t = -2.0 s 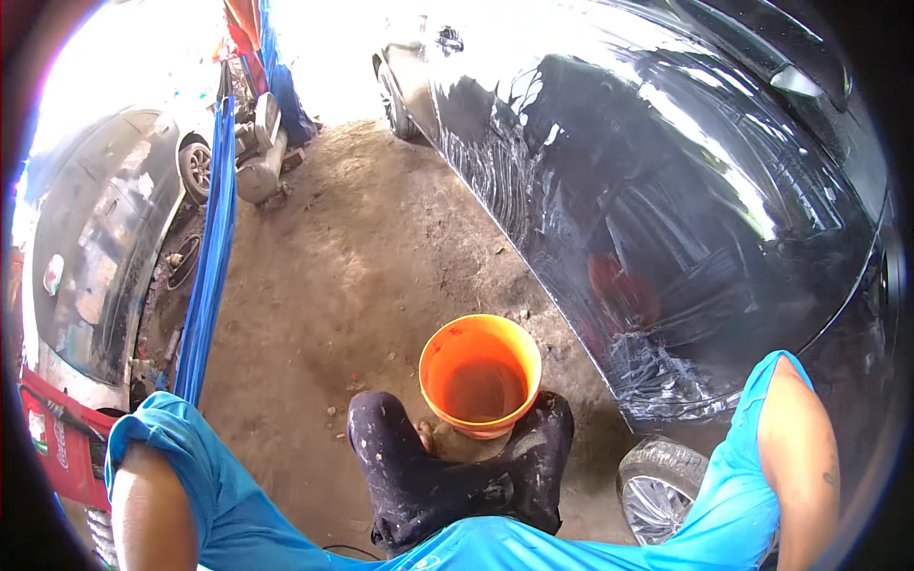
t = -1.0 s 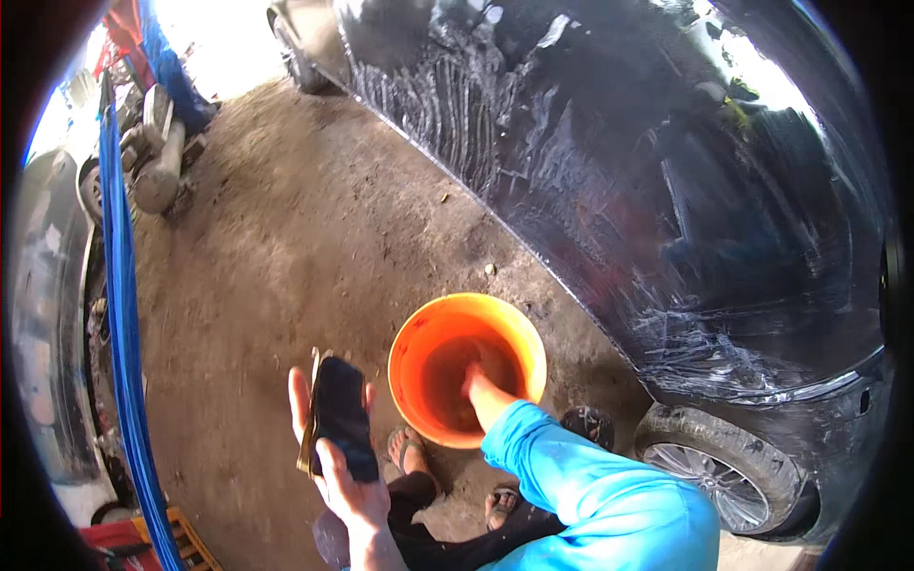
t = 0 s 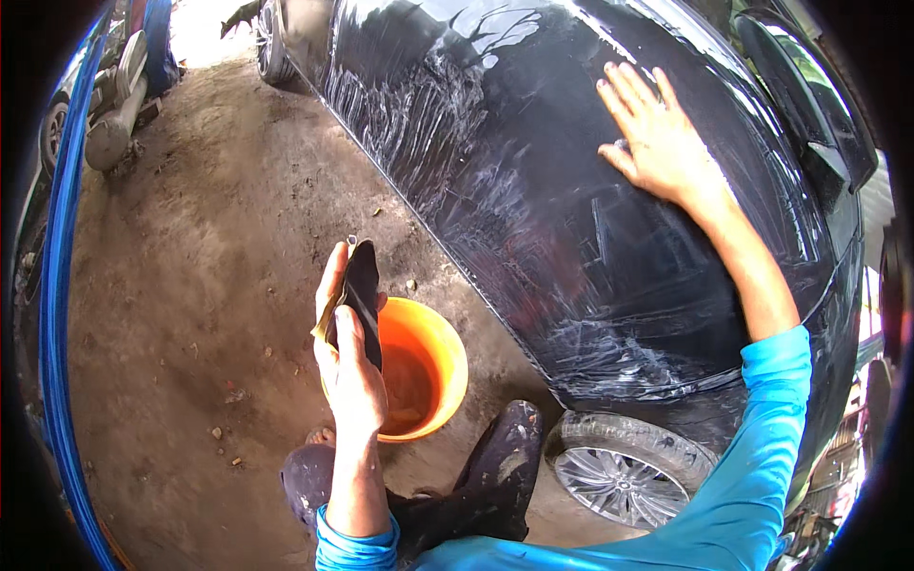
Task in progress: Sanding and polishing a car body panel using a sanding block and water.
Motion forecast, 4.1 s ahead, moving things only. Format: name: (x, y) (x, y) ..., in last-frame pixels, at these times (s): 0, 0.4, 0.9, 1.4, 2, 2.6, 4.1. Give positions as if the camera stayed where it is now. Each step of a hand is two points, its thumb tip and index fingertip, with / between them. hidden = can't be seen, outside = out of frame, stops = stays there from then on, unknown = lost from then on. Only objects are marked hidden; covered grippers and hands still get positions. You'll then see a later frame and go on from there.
sanding block with dark sandpaper: (356, 300) (355, 304) (309, 321) (260, 385) (524, 231) (607, 326) (496, 165)
left hand: (340, 300)/(340, 250) (341, 299)/(340, 252) (333, 336)/(290, 288) (256, 394)/(238, 368) (546, 244)/(518, 208) (636, 359)/(613, 308) (525, 180)/(491, 147)
right hand: (609, 143)/(606, 82) (548, 273)/(530, 225) (394, 374)/(397, 371) (330, 374)/(326, 382) (704, 146)/(692, 97) (695, 144)/(692, 86) (711, 129)/(688, 85)

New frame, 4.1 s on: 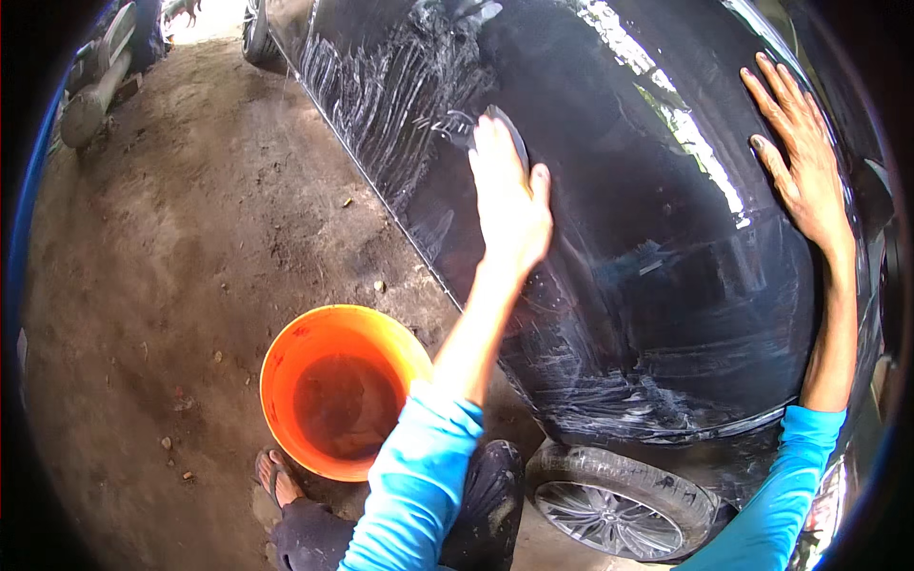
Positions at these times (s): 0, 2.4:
sanding block with dark sandpaper: (501, 146) (575, 419)
left hand: (536, 168)/(497, 122) (596, 428)/(567, 396)

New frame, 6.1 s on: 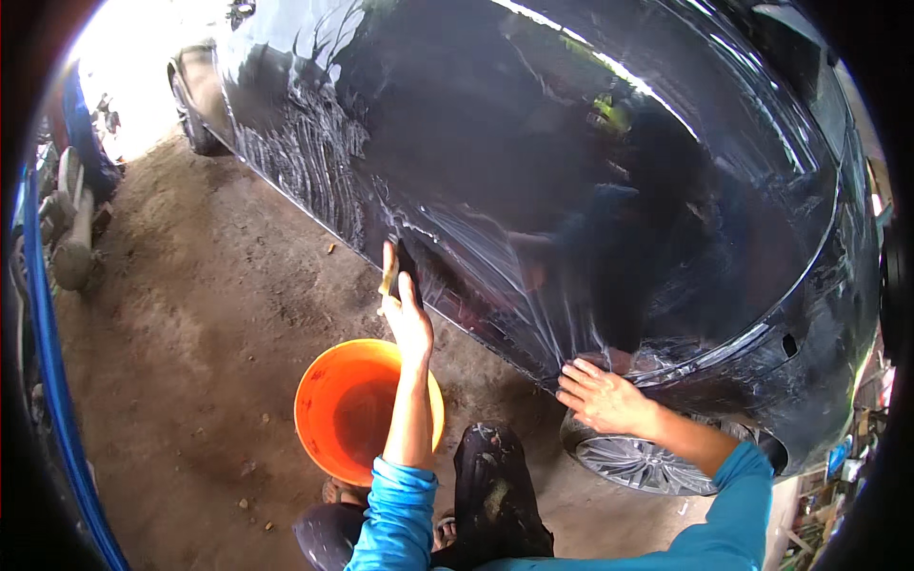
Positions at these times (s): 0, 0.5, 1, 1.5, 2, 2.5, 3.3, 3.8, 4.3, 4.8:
sanding block with dark sandpaper: (398, 276) (525, 389) (689, 319) (644, 255) (593, 220) (556, 182) (592, 190) (681, 314) (722, 294) (773, 206)
left hand: (409, 275)/(393, 249) (506, 377)/(511, 371) (411, 436)/(399, 413) (424, 459)/(413, 447) (427, 459)/(409, 459) stops
right hand: (579, 405)/(562, 382) (566, 405)/(539, 351) (674, 361)/(681, 317) (591, 297)/(616, 243) (556, 274)/(575, 219) (521, 242)/(541, 185) (542, 239)/(565, 179) (647, 336)/(666, 290) (680, 316)/(716, 274) (721, 236)/(763, 197)

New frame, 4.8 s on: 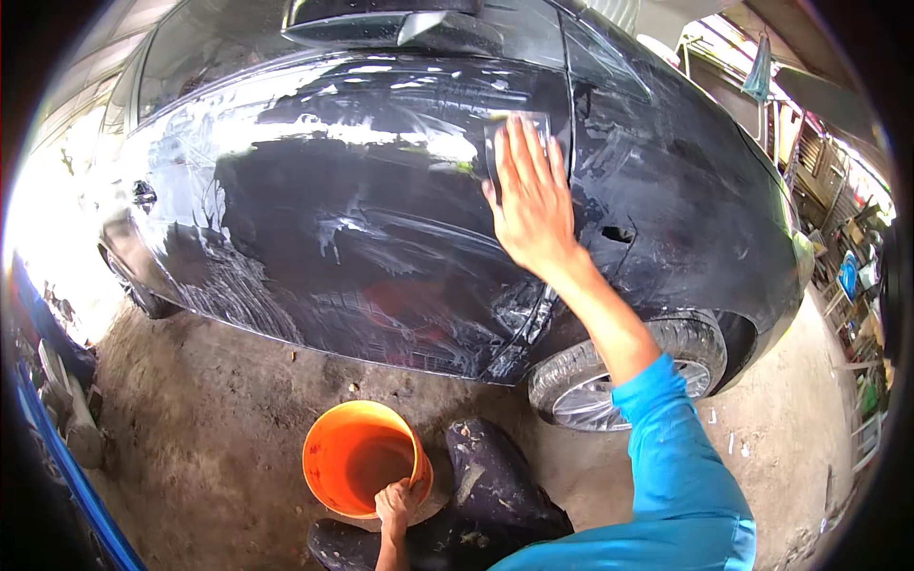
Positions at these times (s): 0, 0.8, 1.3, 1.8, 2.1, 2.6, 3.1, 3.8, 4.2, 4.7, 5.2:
orange plastic bucket: (366, 458) (356, 460) (357, 462) (354, 464) (334, 470) (337, 458) (315, 462) (279, 424) (254, 427) stops
sanding block with dark sandpaper: (520, 148) (423, 215) (401, 246) (343, 237) (271, 310) (376, 417) (332, 428) (298, 420) (293, 421) (221, 436) (211, 375)
left hand: (420, 483)/(411, 489) (426, 481)/(418, 486) (429, 482)/(422, 485) (425, 485)/(424, 487) (358, 501)/(321, 501) (307, 472)/(297, 458) (298, 492)/(294, 490) (250, 441)/(247, 434) (274, 420)/(269, 419) (226, 424)/(222, 426) (212, 375)/(203, 366)
right hand: (490, 201)/(505, 150) (430, 264)/(400, 231) (410, 286)/(380, 259) (348, 276)/(324, 247) (266, 325)/(257, 311) (360, 413)/(361, 419) (325, 424)/(324, 424) (299, 414)/(297, 408) (294, 415)/(293, 411) (332, 449)/(327, 452) (191, 296)/(203, 310)

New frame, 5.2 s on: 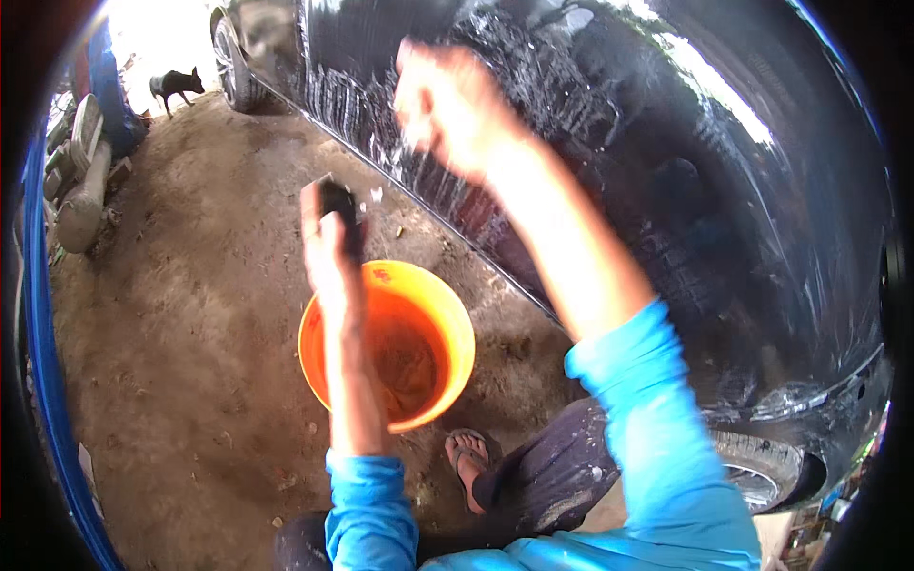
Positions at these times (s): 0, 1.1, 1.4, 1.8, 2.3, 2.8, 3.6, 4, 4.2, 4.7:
sanding block with dark sandpaper: (337, 214) (480, 212) (475, 209) (485, 212) (468, 198) (427, 218) (563, 278) (571, 290) (444, 184) (463, 194)
left hand: (343, 216)/(327, 191) (516, 216)/(472, 203) (509, 211)/(467, 202) (520, 212)/(474, 204) (508, 198)/(463, 191) (436, 208)/(434, 198) (589, 282)/(543, 245) (592, 286)/(547, 254) (484, 189)/(444, 182) (505, 202)/(465, 192)
right hand: (407, 69)/(419, 104) (600, 381)/(596, 364) (589, 386)/(582, 368) (587, 384)/(580, 366) (590, 385)/(580, 366) (589, 393)/(576, 373) (584, 389)/(576, 369) (583, 393)/(574, 376) (581, 399)/(570, 382) (580, 410)/(573, 398)

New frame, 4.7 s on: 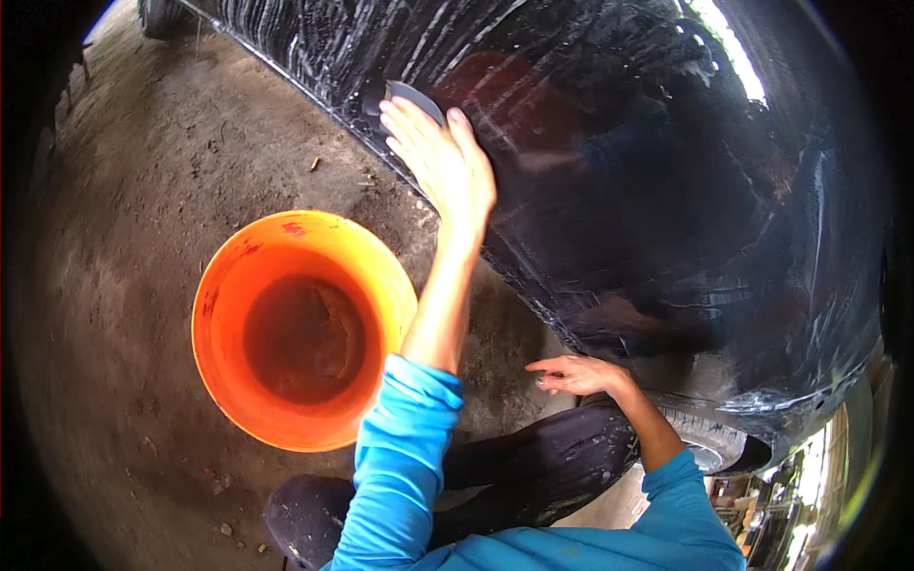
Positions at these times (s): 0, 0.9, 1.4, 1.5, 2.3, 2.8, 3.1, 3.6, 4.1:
sanding block with dark sandpaper: (416, 111) (462, 111) (549, 193) (545, 206) (532, 200) (459, 139) (547, 248) (578, 305) (573, 319)
left hand: (476, 128)/(417, 110) (522, 143)/(460, 106) (568, 213)/(519, 167) (584, 203)/(535, 156) (556, 193)/(487, 164) (497, 138)/(427, 119) (571, 234)/(513, 197) (598, 322)/(570, 275) (551, 290)/(560, 281)
right hand: (540, 383)/(527, 366) (544, 382)/(531, 361) (542, 370)/(529, 354) (547, 365)/(535, 346) (536, 355)/(517, 333) (533, 360)/(517, 340) (542, 367)/(522, 340) (572, 366)/(569, 363) (620, 313)/(583, 264)

